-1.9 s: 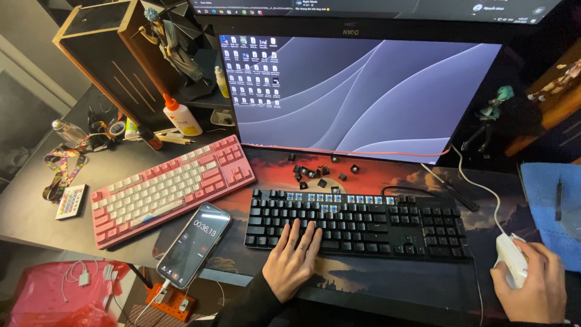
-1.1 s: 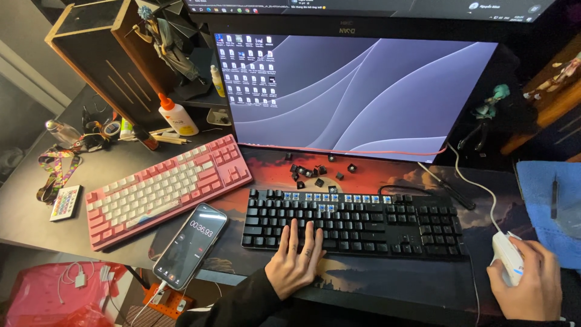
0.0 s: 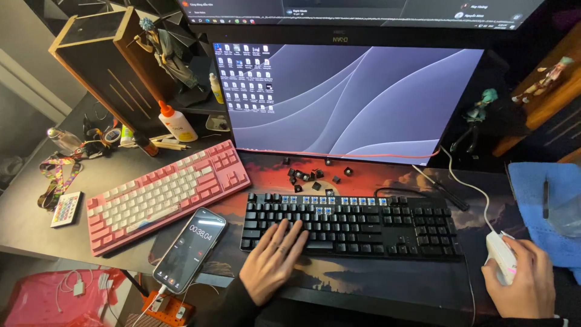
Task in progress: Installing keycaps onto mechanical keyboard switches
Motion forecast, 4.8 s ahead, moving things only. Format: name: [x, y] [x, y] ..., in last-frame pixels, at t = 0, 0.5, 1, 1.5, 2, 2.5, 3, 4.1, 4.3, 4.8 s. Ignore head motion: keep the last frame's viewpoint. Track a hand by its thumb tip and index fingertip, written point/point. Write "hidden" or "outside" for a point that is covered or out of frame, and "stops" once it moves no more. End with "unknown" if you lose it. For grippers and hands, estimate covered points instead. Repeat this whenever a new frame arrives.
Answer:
black spacebar keycap: [313, 245] [311, 246] [310, 245] [310, 245] [311, 245] [302, 196] [295, 157] [287, 166] stops
left hand: [294, 255]/[307, 233] [288, 260]/[297, 235] [289, 259]/[297, 235] [289, 259]/[297, 235] [287, 256]/[296, 233] [274, 209]/[290, 186] [282, 185]/[293, 162] [314, 239]/[313, 221] [309, 236]/[313, 223] [311, 235]/[312, 227]

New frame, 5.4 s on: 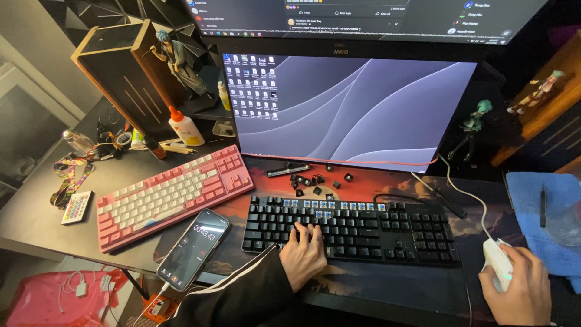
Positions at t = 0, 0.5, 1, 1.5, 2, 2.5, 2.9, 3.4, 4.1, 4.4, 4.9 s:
left hand: [315, 242]/[316, 228] [307, 242]/[317, 226] [295, 191]/[305, 184] [324, 238]/[322, 215] [316, 239]/[320, 223] [305, 244]/[309, 224] [305, 246]/[308, 226] [303, 244]/[309, 227] [305, 244]/[308, 228] [302, 249]/[308, 231] [281, 238]/[279, 217]
right hand: [491, 269]/[504, 244] [490, 270]/[503, 246] [493, 270]/[504, 247] [491, 272]/[505, 239] [488, 275]/[488, 249] [487, 277]/[487, 249] [493, 266]/[494, 247] [488, 263]/[493, 243] [489, 263]/[492, 243] [488, 260]/[499, 242] [383, 186]/[389, 193]

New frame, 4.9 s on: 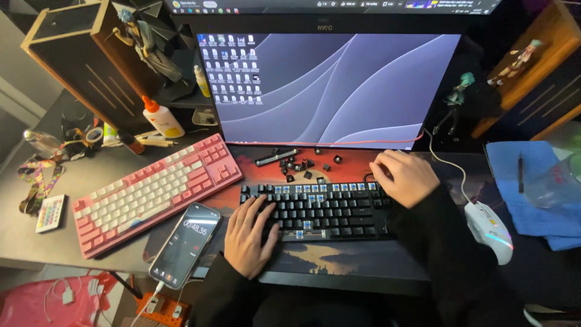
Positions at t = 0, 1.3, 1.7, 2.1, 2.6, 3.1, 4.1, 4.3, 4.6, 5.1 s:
small black keycap: [245, 189] [245, 189] [245, 189] [242, 187] [243, 187] [243, 189] [240, 175] [240, 173] [239, 169] [257, 163]
left hand: [276, 225]/[274, 204] [278, 224]/[272, 203] [274, 223]/[271, 204] [261, 223]/[264, 216] [260, 224]/[263, 215] [259, 224]/[262, 215] [253, 225]/[258, 221] [253, 226]/[258, 223] stops
right hand: [375, 164]/[380, 170] [367, 159]/[377, 169] [314, 152]/[329, 150] [243, 180]/[256, 179] [243, 176]/[256, 179] [249, 169]/[258, 175] [226, 177]/[232, 181] [230, 169]/[240, 171] [234, 167]/[246, 162] [256, 160]/[266, 148]

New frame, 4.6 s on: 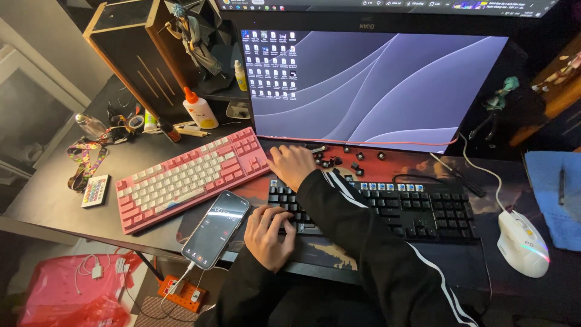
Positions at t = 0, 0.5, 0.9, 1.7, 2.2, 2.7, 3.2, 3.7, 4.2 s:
small black keycap: [272, 161] [289, 157] hidden hidden hidden hidden hidden hidden hidden
left hand: [285, 217]/[289, 216] [285, 219]/[289, 216] [284, 227]/[289, 227] [286, 229]/[292, 229] [287, 226]/[292, 229] [287, 227]/[293, 227] [285, 230]/[292, 231] [285, 227]/[291, 228] [284, 227]/[291, 226]
right hand: [266, 160]/[278, 156] [287, 154]/[297, 144] [244, 193]/[266, 192] [247, 203]/[262, 201] [249, 199]/[264, 200] [248, 192]/[270, 193] [282, 155]/[289, 150] [267, 182]/[282, 181] [268, 178]/[282, 182]

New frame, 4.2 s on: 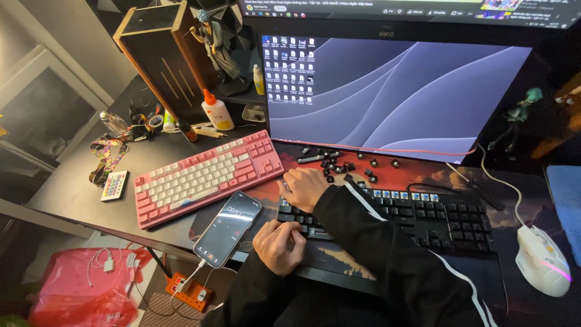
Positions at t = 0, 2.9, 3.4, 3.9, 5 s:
right hand: [279, 181]/[292, 186] [349, 165]/[349, 179] [346, 170]/[348, 184] [355, 164]/[356, 179] [414, 211]/[419, 198]

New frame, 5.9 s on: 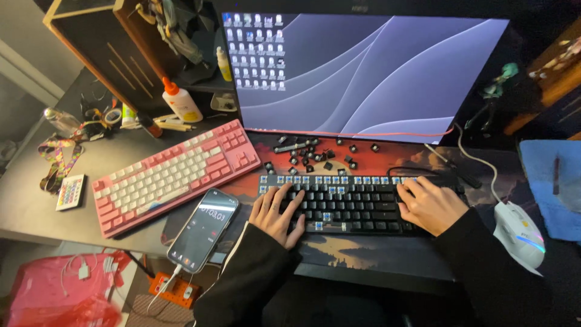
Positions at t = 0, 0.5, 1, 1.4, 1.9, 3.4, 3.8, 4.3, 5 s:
small black keycap: [399, 197] [399, 197] [390, 170] [349, 152] hidden hidden hidden hidden hidden
left hand: [303, 215]/[303, 193] [303, 214]/[303, 193] [302, 214]/[301, 193] [293, 190]/[287, 176] [318, 170]/[309, 170] [324, 187]/[314, 174] [330, 187]/[318, 164] [340, 227]/[329, 177] [337, 242]/[325, 181]
right hand: [401, 203]/[401, 190] [401, 200]/[401, 191] [387, 175]/[390, 167] [345, 158]/[344, 153] [330, 168]/[334, 173] [419, 204]/[420, 191] [412, 205]/[416, 191] [414, 207]/[414, 188] [412, 208]/[410, 192]

